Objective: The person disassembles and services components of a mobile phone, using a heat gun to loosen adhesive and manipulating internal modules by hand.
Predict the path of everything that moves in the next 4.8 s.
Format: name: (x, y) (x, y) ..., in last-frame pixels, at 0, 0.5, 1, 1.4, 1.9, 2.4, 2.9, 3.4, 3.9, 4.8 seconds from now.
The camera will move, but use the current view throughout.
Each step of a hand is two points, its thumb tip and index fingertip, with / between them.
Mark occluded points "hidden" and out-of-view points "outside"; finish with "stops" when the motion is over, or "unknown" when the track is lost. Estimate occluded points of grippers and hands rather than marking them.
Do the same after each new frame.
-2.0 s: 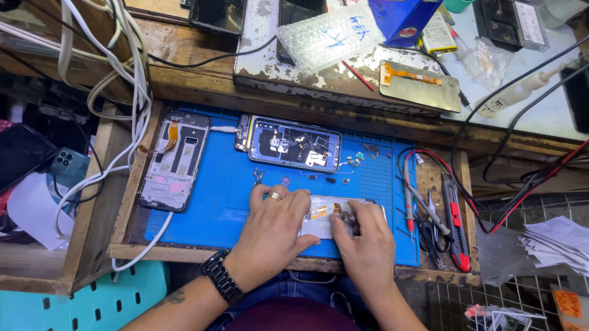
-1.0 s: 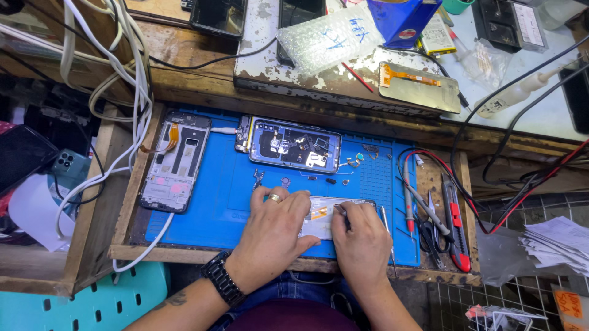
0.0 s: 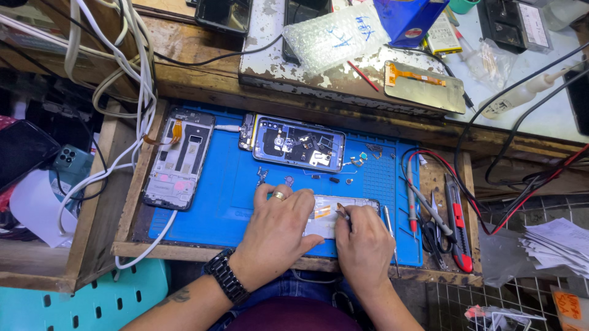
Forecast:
metal tweezers: (347, 217) (344, 216) (342, 218) (342, 218) (341, 220) (341, 221) (340, 224) stops
right hand: (343, 216)/(345, 214) (339, 219)/(342, 213) (338, 220)/(341, 214) (337, 220)/(340, 215) (336, 220)/(339, 215) (335, 222)/(339, 217) (334, 223)/(338, 218) (332, 224)/(336, 220) (331, 226)/(335, 219) (330, 228)/(336, 217)

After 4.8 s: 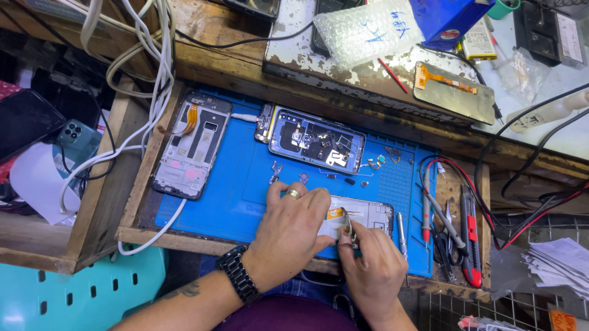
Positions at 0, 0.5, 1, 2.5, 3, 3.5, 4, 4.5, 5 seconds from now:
metal tweezers: (352, 234) (368, 230) (371, 227) (362, 218) (358, 217) (354, 216) (359, 221) (364, 226) (356, 218)
left hand: (333, 243)/(324, 211) (333, 245)/(324, 211) (338, 247)/(339, 205) (341, 218)/(353, 212) (343, 219)/(347, 215) (342, 219)/(345, 218) (343, 218)/(344, 218) (343, 217)/(349, 215) (341, 217)/(349, 214)
right hand: (343, 233)/(352, 222) (360, 225)/(363, 217) (362, 219)/(361, 215) (356, 222)/(350, 211) (356, 221)/(355, 212) (358, 218)/(361, 213) (358, 213)/(356, 207) (361, 228)/(354, 213) (363, 223)/(364, 214)

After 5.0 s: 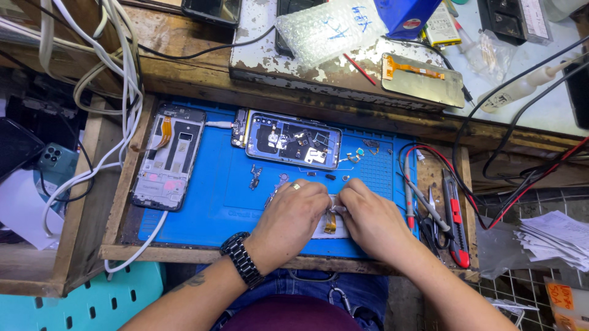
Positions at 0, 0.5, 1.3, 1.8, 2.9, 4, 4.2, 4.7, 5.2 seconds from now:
metal tweezers: (338, 210) (343, 211) (351, 215) (353, 206) (362, 210) (350, 232) (350, 229) (349, 221) (343, 228)
left hand: (321, 209)/(328, 206) (321, 212)/(323, 212) (323, 211)/(327, 209) (326, 211)/(326, 210) (327, 214)/(326, 210) (327, 215)/(327, 210) (328, 216)/(326, 209) (324, 222)/(325, 200) (308, 245)/(300, 199)
right hand: (345, 214)/(345, 205) (338, 209)/(346, 205) (352, 220)/(344, 201) (334, 208)/(337, 202) (347, 211)/(352, 203) (340, 228)/(341, 207) (330, 247)/(342, 197) (341, 215)/(343, 198) (335, 223)/(341, 208)

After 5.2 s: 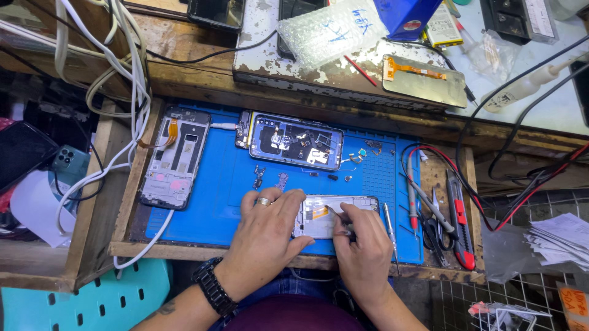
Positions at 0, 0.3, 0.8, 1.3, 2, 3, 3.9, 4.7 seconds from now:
phone display assembly with orange flex cable: (334, 217) (334, 215) (336, 214) (336, 215) (336, 215) (332, 213) (344, 215) (346, 214)
metal tweezers: (346, 226) (343, 228) (337, 228) (330, 229) (323, 240) (346, 210) (368, 218) (372, 247)
left hand: (311, 243)/(303, 197) (312, 240)/(301, 203) (313, 239)/(307, 197) (311, 239)/(306, 199) (311, 239)/(306, 200) (310, 238)/(306, 195) (333, 215)/(336, 190) (311, 243)/(324, 202)
right hand: (338, 221)/(343, 206) (334, 223)/(341, 205) (333, 226)/(339, 208) (327, 232)/(335, 215) (321, 241)/(333, 228) (318, 204)/(328, 185) (355, 206)/(361, 186) (374, 251)/(369, 225)

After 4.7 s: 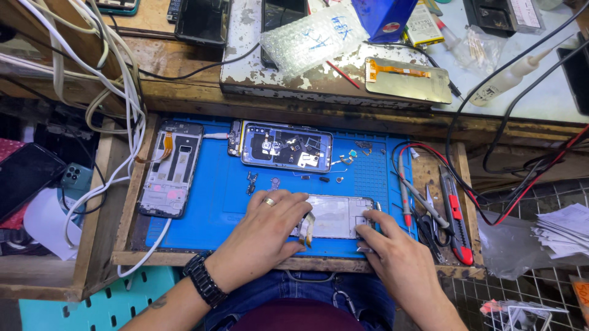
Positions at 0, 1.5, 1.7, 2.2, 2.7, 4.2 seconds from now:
phone display assembly with orange flex cable: (335, 217) (336, 219) (336, 222) (340, 233) (337, 220) (359, 197)
metal tweezers: (364, 248) (365, 264) (365, 269) (399, 236) (389, 209) (403, 245)
left hand: (301, 247)/(310, 206) (320, 242)/(331, 212) (324, 249)/(332, 215) (332, 224)/(311, 233) (314, 248)/(329, 198) (324, 207)/(332, 207)
right hand: (367, 252)/(360, 226) (362, 248)/(364, 231) (363, 250)/(365, 234) (381, 225)/(379, 220) (374, 206)/(369, 197) (376, 239)/(362, 228)

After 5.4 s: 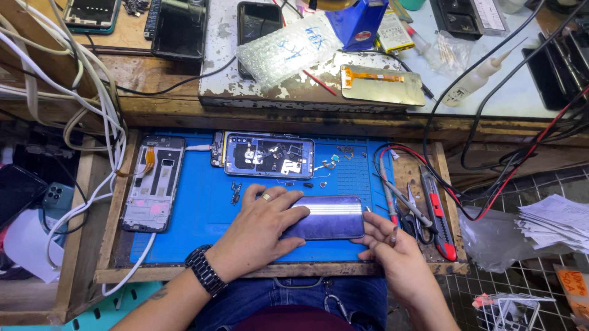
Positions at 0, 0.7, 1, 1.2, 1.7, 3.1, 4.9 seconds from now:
metal tweezers: (393, 236) (366, 235) (367, 240) (366, 241) (361, 183) (372, 162) hidden
left hand: (302, 245)/(306, 213) (297, 245)/(300, 205) (298, 244)/(299, 196) (298, 245)/(300, 197) (298, 252)/(300, 200) (253, 182)/(248, 172) unknown
right hand: (371, 241)/(364, 215) (344, 235)/(346, 207) (346, 241)/(348, 211) (345, 244)/(347, 212) (359, 190)/(356, 171) (367, 178)/(373, 168) outside

